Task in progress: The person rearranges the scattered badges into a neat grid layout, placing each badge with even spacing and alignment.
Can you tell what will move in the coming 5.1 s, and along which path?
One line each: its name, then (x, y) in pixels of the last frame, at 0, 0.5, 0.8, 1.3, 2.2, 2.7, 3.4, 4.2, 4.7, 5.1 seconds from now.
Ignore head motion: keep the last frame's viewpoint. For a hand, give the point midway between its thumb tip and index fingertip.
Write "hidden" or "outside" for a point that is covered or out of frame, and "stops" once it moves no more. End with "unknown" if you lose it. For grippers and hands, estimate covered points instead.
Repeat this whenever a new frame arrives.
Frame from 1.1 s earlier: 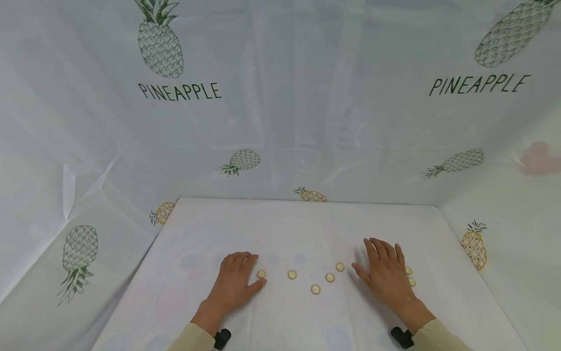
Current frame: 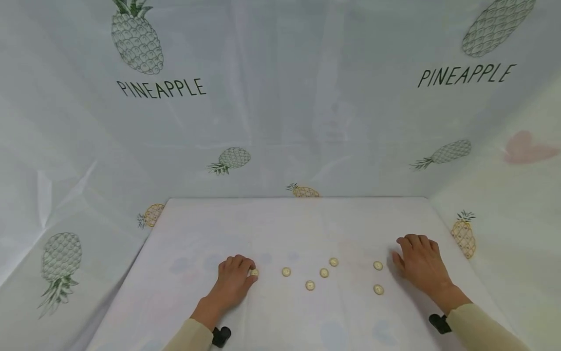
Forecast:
round cream badge: hidden (399, 261) (399, 258) (397, 257) (396, 257) (396, 258) (394, 257) (386, 246) (340, 223) (323, 221)
right hand: (403, 250) (409, 263) (407, 264) (405, 263) (404, 262) (404, 262) (401, 263) (393, 249) (346, 225) (330, 221)

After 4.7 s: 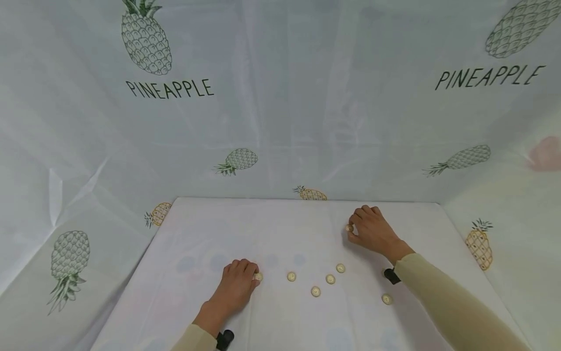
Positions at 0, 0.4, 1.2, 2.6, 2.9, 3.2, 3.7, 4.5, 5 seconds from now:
round cream badge: (349, 228) (331, 225) stops
right hand: (355, 231) (339, 226) (335, 227) (340, 227) (351, 233) (380, 246) (410, 270) (418, 286) (415, 285)

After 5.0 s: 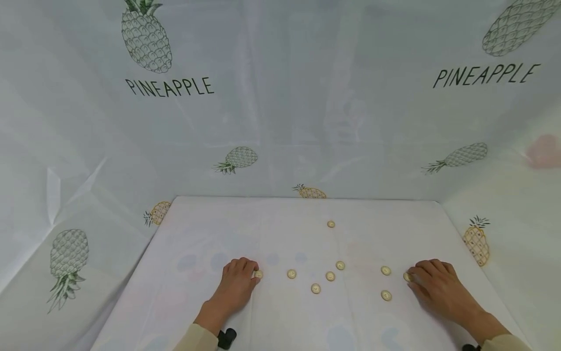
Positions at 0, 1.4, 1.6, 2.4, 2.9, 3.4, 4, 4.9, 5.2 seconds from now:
round cream badge: (408, 277) (405, 275) (404, 276) (389, 257) (361, 241) (326, 227) (313, 225) stops
right hand: (414, 283) (411, 281) (411, 280) (397, 259) (369, 243) (332, 229) (319, 226) stops

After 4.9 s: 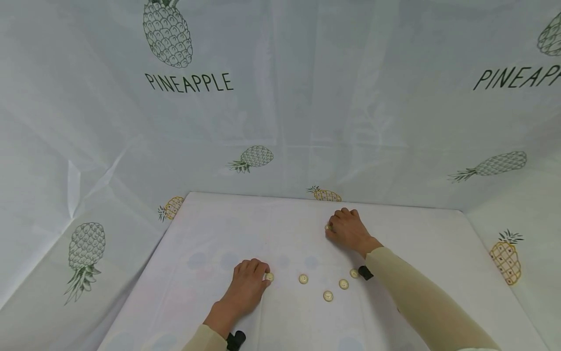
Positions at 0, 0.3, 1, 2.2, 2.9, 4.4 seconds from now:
right hand: (334, 230) (334, 230) (343, 223) (410, 276) (407, 286) (405, 287)

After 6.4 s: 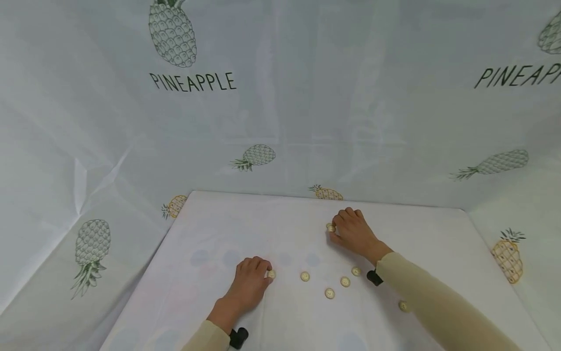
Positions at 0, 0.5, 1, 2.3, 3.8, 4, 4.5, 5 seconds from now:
round cream badge: (330, 228) (311, 225) stops
round cream badge: (404, 306) (404, 306) (404, 306) (404, 306) (405, 305) (405, 305) (399, 297) (397, 296)
right hand: (337, 232) (317, 226) (314, 227) (330, 226) (412, 312) (412, 315) (406, 304) (402, 304)

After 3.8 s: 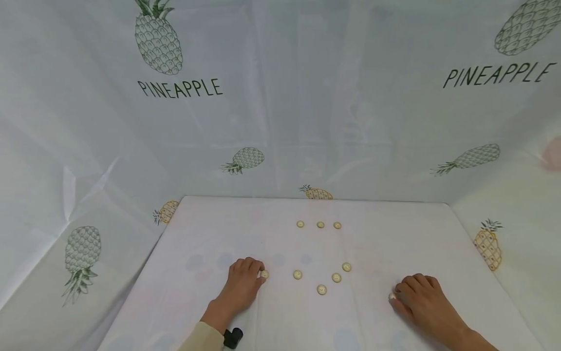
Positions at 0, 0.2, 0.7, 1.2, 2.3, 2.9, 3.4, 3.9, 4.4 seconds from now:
round cream badge: (393, 296) (392, 297) (386, 289) (385, 288) (383, 288) (379, 280) (364, 256) (343, 239) (341, 240)
right hand: (398, 303) (398, 305) (392, 295) (389, 295) (387, 292) (388, 281) (371, 258) (350, 242) (346, 241)

